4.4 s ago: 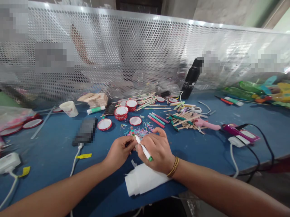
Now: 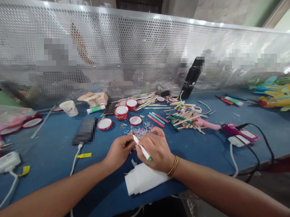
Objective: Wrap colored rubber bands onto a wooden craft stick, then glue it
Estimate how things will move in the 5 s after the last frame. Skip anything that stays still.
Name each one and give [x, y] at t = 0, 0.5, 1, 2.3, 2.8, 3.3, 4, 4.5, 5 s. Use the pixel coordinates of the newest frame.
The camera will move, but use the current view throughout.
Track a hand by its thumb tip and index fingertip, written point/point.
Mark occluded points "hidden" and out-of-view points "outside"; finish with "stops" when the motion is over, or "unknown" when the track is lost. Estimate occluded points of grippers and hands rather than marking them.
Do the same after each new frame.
white marker with green end: [142, 148] [143, 149] [144, 147] [143, 149] [145, 147] [147, 133] [150, 141] stops
right hand: [139, 145]/[142, 148] [139, 146]/[142, 149] [141, 144]/[145, 149] [139, 146]/[143, 150] [141, 144]/[144, 149] [142, 132]/[141, 132] [146, 139]/[148, 141] stops

